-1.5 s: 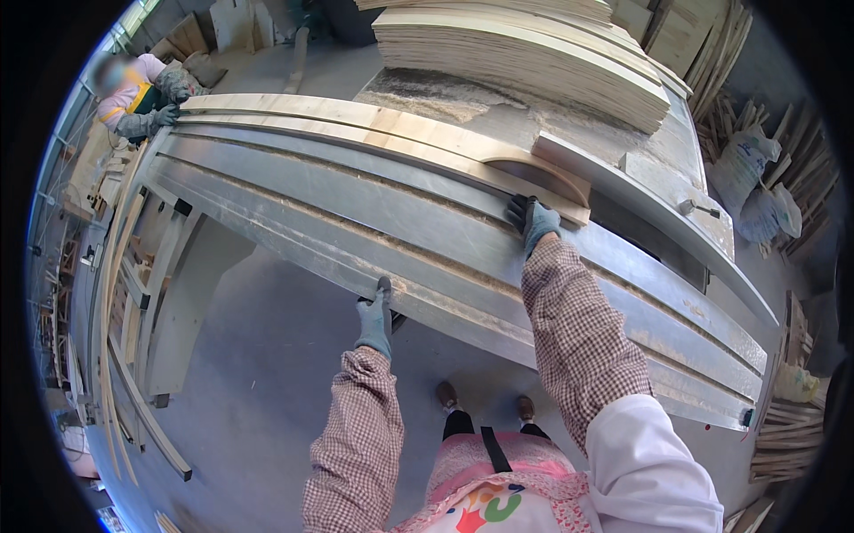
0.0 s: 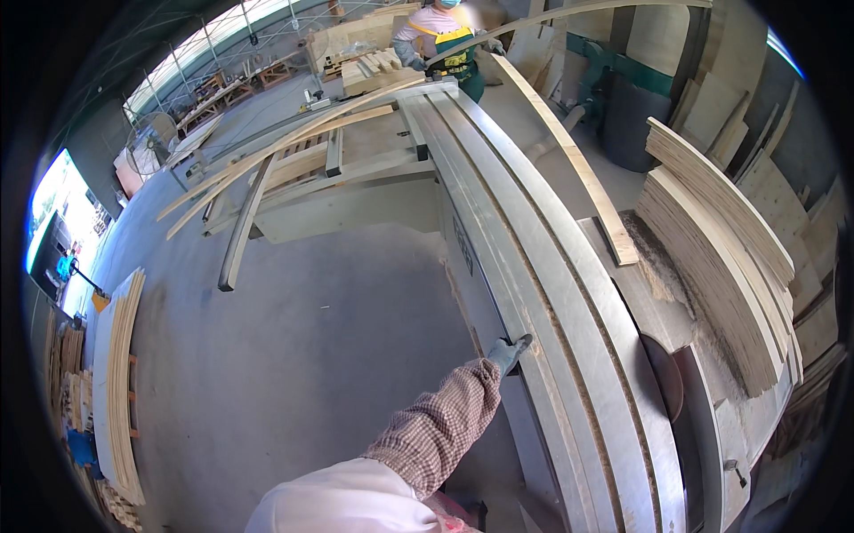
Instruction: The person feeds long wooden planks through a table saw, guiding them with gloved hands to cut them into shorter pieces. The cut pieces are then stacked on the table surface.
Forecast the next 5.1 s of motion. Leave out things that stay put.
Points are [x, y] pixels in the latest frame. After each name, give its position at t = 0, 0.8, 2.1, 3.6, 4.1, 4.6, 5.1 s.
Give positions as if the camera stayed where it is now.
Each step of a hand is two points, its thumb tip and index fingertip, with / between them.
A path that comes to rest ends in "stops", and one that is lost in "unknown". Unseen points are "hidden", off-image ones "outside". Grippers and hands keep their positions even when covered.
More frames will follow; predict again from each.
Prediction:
metal sliding saw table with outrigger frame: [560, 306] [565, 317] [565, 317] [609, 462] [583, 452] [587, 447] [594, 435]
left hand: [528, 342]/[511, 347] [508, 414]/[500, 416] [287, 514]/[253, 497] [215, 443]/[197, 431] [200, 459]/[186, 451] stops
right hand: outside outside outside outside [413, 485]/[424, 480] stops

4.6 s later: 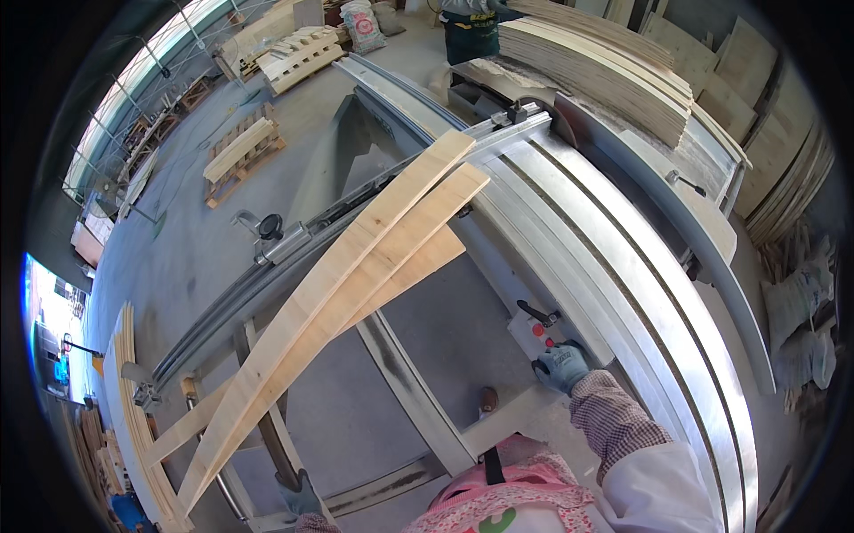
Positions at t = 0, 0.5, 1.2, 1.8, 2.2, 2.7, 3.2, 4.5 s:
metal sliding saw table with outrigger frame: [640, 300] [640, 289] [625, 308] [605, 302] [619, 303] [622, 307] [606, 281] [664, 335]
left hand: [300, 471]/[278, 471] [301, 473]/[280, 471] [297, 479]/[277, 476] [284, 489]/[264, 485] [273, 491]/[253, 489] [272, 494]/[251, 492] [282, 497]/[261, 495] [302, 477]/[275, 477]
right hand: [538, 368]/[547, 367] [542, 365]/[550, 364] [556, 367]/[553, 358] [569, 406]/[571, 405] [563, 383]/[562, 385] [573, 393]/[569, 396] [559, 401]/[559, 402] [644, 405]/[645, 396]

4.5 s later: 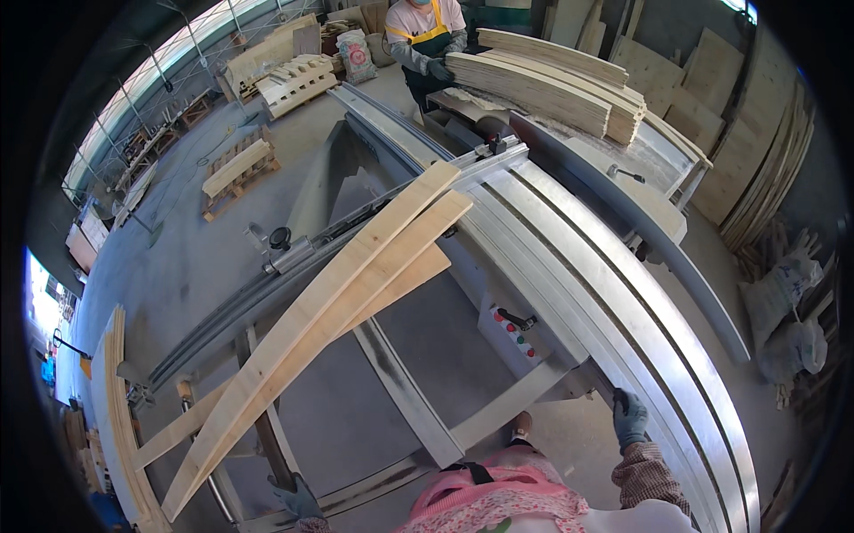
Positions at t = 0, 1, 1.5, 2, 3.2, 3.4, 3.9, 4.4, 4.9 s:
metal sliding saw table with outrigger frame: [627, 326] [651, 307] [628, 304] [647, 284] [501, 280] stops
long metal rip fence: [647, 224] [630, 243] [616, 231] [619, 224] [579, 194] stops
plywood strip with dark knots: [307, 304] [307, 304] [307, 304] [307, 304] [307, 304] [302, 317] [326, 325] [347, 357] [388, 411]
left hand: [295, 476]/[269, 476] [421, 441]/[367, 437] [408, 449]/[359, 442] [424, 445]/[370, 438] [404, 453]/[390, 441] [362, 464]/[337, 452] [256, 383]/[235, 367] [268, 385]/[252, 373] [318, 425]/[297, 408]
right hand: [621, 400]/[621, 391] [719, 368]/[726, 347] [705, 383]/[712, 363] [709, 375]/[717, 352] [420, 316]/[391, 286] [342, 317]/[315, 281] [334, 335]/[317, 296] [363, 361]/[342, 321] [428, 397]/[404, 357]

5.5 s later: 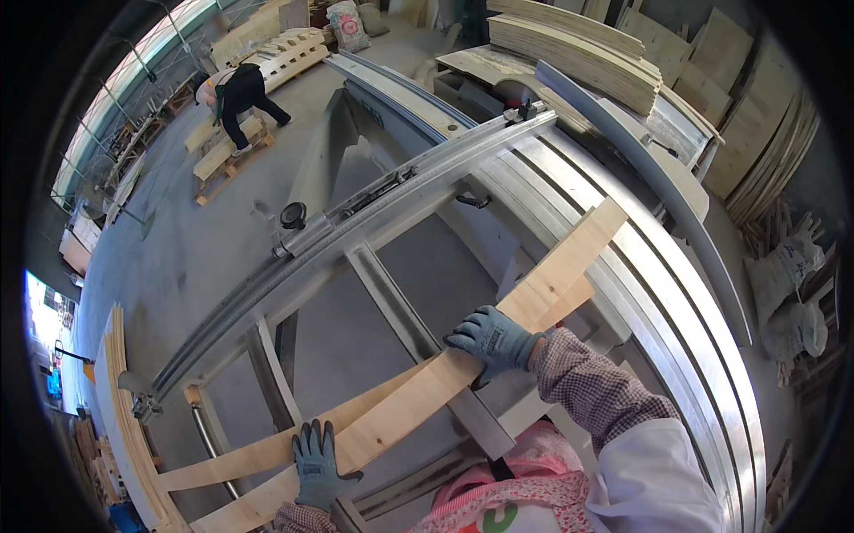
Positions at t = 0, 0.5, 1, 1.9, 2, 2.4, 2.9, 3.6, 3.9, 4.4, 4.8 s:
plywood strip with dark knots: [427, 389] [427, 334] [439, 253] [443, 253] [435, 259] [459, 234] [522, 190] [462, 220] stops
long plywood strip: [448, 389] [448, 389] [448, 389] [448, 389] [448, 389] [448, 389] [448, 389] [448, 389] [421, 402] [358, 428] [359, 429]
left hand: [361, 478]/[324, 427] [331, 478]/[299, 429] [318, 393]/[292, 344] [451, 271]/[442, 242] [421, 299]/[407, 269] [354, 382]/[330, 368] [377, 380]/[369, 386] [383, 363]/[375, 362] [393, 361]/[386, 362] [379, 373]/[373, 384] [379, 375]/[373, 387]
right hand: [478, 381]/[451, 339] [496, 297]/[468, 256] [505, 226]/[482, 187] [482, 256]/[456, 221] [479, 259]/[451, 224] [526, 217]/[504, 190] [487, 241]/[480, 202] [505, 264]/[497, 239] [519, 277]/[527, 276] [515, 267]/[519, 263] [521, 264]/[528, 265]

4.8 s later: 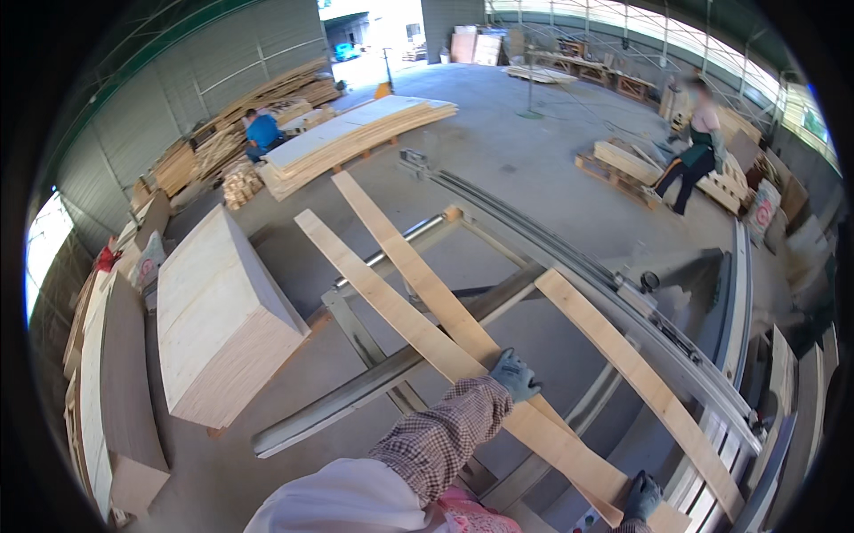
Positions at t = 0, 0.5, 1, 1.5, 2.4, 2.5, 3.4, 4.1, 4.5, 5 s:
long plywood strip: [467, 376] [492, 405] [472, 388] [461, 397] [458, 353] [459, 353] [513, 440] [505, 427] stops
left hand: [539, 388]/[523, 385] [537, 387]/[520, 386] [538, 394]/[522, 391] [469, 434]/[508, 400] [448, 367]/[480, 342] [450, 366]/[476, 345] [471, 403]/[502, 376] [467, 401]/[501, 371] [472, 404]/[502, 371] [473, 403]/[504, 372]
right hand: [641, 477]/[639, 484] [636, 481]/[634, 491] [642, 483]/[640, 489] [632, 507]/[640, 492] [571, 499]/[603, 461] [572, 498]/[603, 459] [596, 516]/[626, 481] stops

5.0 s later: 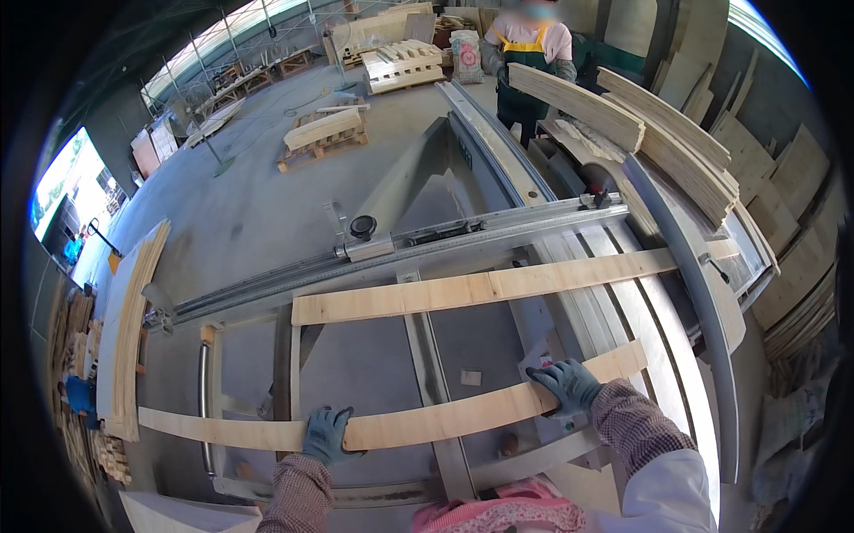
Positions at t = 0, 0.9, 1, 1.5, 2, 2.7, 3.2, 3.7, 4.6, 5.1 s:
long plywood strip: [414, 426] [404, 427] [405, 427] [388, 429] [388, 428] [387, 428] [386, 428] [383, 427] stops

